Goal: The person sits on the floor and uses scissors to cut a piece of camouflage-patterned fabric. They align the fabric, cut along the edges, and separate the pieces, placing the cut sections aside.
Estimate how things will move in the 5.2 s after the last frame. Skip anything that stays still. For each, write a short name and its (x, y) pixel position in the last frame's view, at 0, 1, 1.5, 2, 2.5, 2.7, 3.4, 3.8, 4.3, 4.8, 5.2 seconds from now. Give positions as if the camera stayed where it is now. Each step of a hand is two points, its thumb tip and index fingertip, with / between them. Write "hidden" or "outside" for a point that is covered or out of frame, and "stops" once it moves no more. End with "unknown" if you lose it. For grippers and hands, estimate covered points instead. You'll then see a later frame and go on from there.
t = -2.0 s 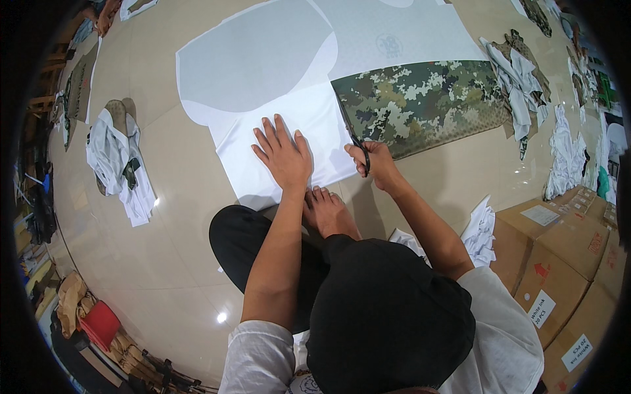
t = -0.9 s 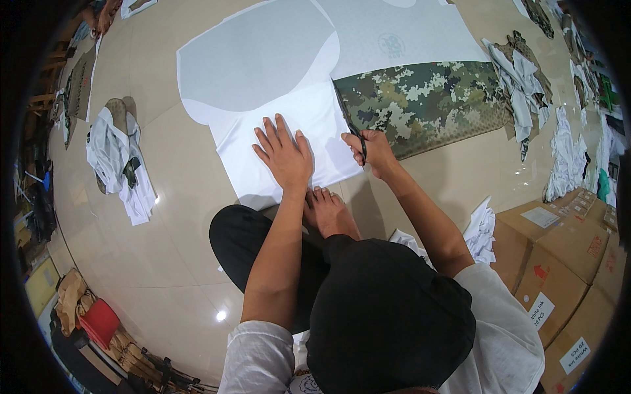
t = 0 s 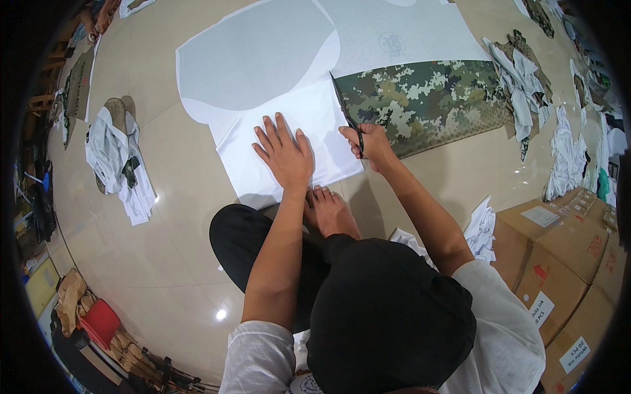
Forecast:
black scissors: (350, 121) (392, 133) (430, 167) (447, 158) (429, 175) (400, 193) (378, 205) (371, 190) (371, 186) stops
camouflage fabric panel with white back: (410, 67) (410, 67) (428, 92) (426, 103) (424, 106) stops
white fabric piece: (269, 89) (264, 91) (291, 122) (301, 142) (307, 148) (305, 148) (304, 150) (301, 149) stops
right hand: (340, 129)/(353, 140) (393, 151)/(407, 145) (437, 185)/(443, 172) (441, 176)/(453, 168) (418, 185)/(429, 186) (391, 210)/(400, 214) (374, 216)/(372, 227) (365, 200)/(364, 212) (363, 196)/(363, 208) stops

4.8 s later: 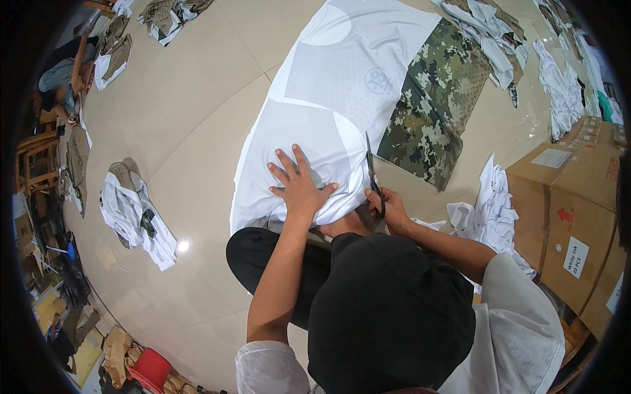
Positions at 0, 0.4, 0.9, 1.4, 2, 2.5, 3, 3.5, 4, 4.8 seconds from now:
black scissors: (373, 179) (374, 177) (374, 177) (375, 176) (376, 175) (378, 174) (382, 165) (381, 158) (383, 156) (379, 143)
right hand: (366, 190)/(372, 201) (368, 190)/(374, 200) (370, 191)/(378, 200) (372, 192)/(380, 200) (373, 192)/(382, 201) (377, 193)/(388, 199) (381, 180)/(390, 187) (381, 175)/(392, 180) (385, 174)/(398, 177) (383, 157)/(396, 162)

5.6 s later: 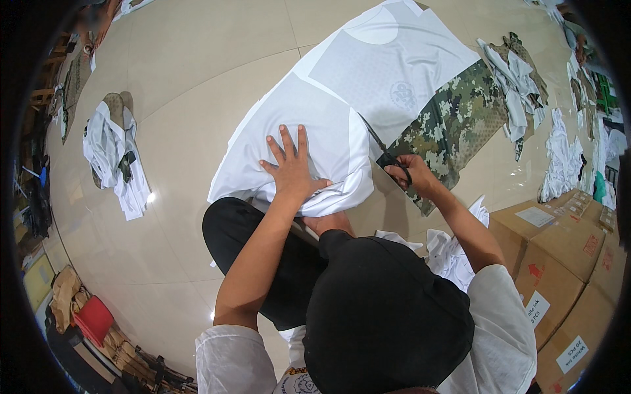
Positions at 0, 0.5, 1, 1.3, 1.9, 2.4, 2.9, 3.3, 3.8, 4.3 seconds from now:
black scissors: (385, 151) (385, 145) (382, 137) (383, 137) (385, 136) (383, 133) (378, 127) (379, 125) (375, 119) (372, 116)
right hand: (386, 168)/(396, 175) (385, 158)/(397, 167) (385, 153)/(395, 159) (386, 154)/(398, 160) (389, 154)/(401, 158) (386, 150)/(400, 155) (382, 143)/(395, 148) (384, 144)/(398, 147) (379, 134)/(393, 138) (375, 131)/(389, 135)

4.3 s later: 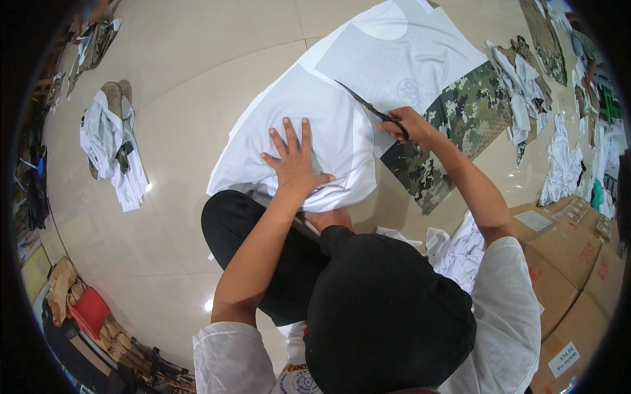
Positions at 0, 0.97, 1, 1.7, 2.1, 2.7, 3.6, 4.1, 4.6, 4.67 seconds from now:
black scissors: (375, 111) (365, 102) (365, 102) (360, 95) (358, 95) (354, 90) (349, 87) (335, 83) (327, 76) (325, 71)
right hand: (377, 127)/(391, 131) (371, 117)/(384, 123) (371, 118)/(383, 123) (364, 111)/(379, 116) (365, 112)/(378, 115) (361, 107)/(377, 111) (353, 102)/(371, 108) (338, 99)/(357, 106) (320, 85)/(334, 97) (320, 80)/(332, 93)

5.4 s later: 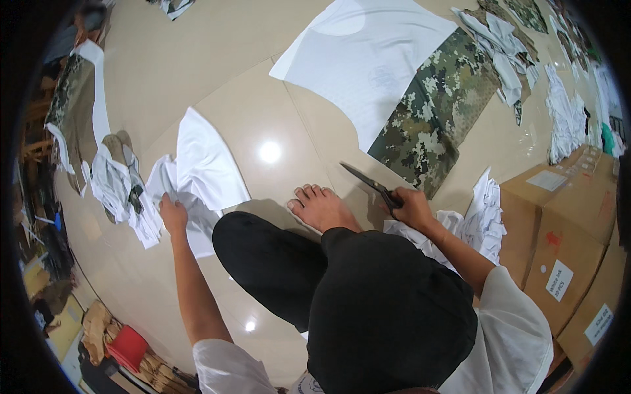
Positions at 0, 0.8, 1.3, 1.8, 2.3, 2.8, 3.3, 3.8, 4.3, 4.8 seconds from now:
black scissors: (379, 189) (377, 202) stops
camouflage fabric panel with white back: (402, 89) (402, 89) (401, 87) (362, 93) (293, 120) (268, 119) (267, 137) (290, 139) (254, 117) (195, 94)
white fabric piece: (199, 182) (185, 199) (188, 207) stops
left hand: (177, 200)/(164, 190) (190, 214)/(182, 200) (316, 185)/(307, 168) (294, 147)/(292, 144) (265, 148)/(253, 143) (290, 116)/(274, 126) (262, 130)/(266, 135) (245, 148)/(249, 139) (125, 186)/(114, 175) (107, 274)/(104, 264)
right hand: (383, 205)/(397, 200) (391, 223)/(396, 217) (387, 157)/(392, 148) (296, 133)/(289, 135) (375, 103)/(391, 94) (336, 176)/(341, 171) (318, 98)/(334, 81) (382, 74)/(368, 73) outside (432, 7)/outside

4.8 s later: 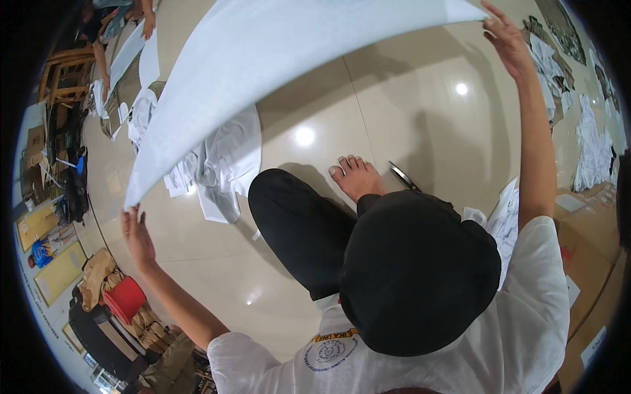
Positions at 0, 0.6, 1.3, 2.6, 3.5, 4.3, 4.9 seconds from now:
camouflage fabric panel with white back: (276, 49) (311, 110) (324, 117) stops
left hand: (130, 211)/(129, 202) (217, 211)/(221, 217) (272, 102)/(265, 98) (287, 75)/(281, 73) (292, 68)/(283, 67) (329, 85)/(310, 63) (322, 85)/(303, 63)
right hand: (489, 23)/(482, 6) (438, 95)/(439, 87) (411, 55)/(426, 49) (415, 49)/(425, 49) (415, 48)/(426, 48) (420, 52)/(428, 49) (421, 56)/(425, 49)

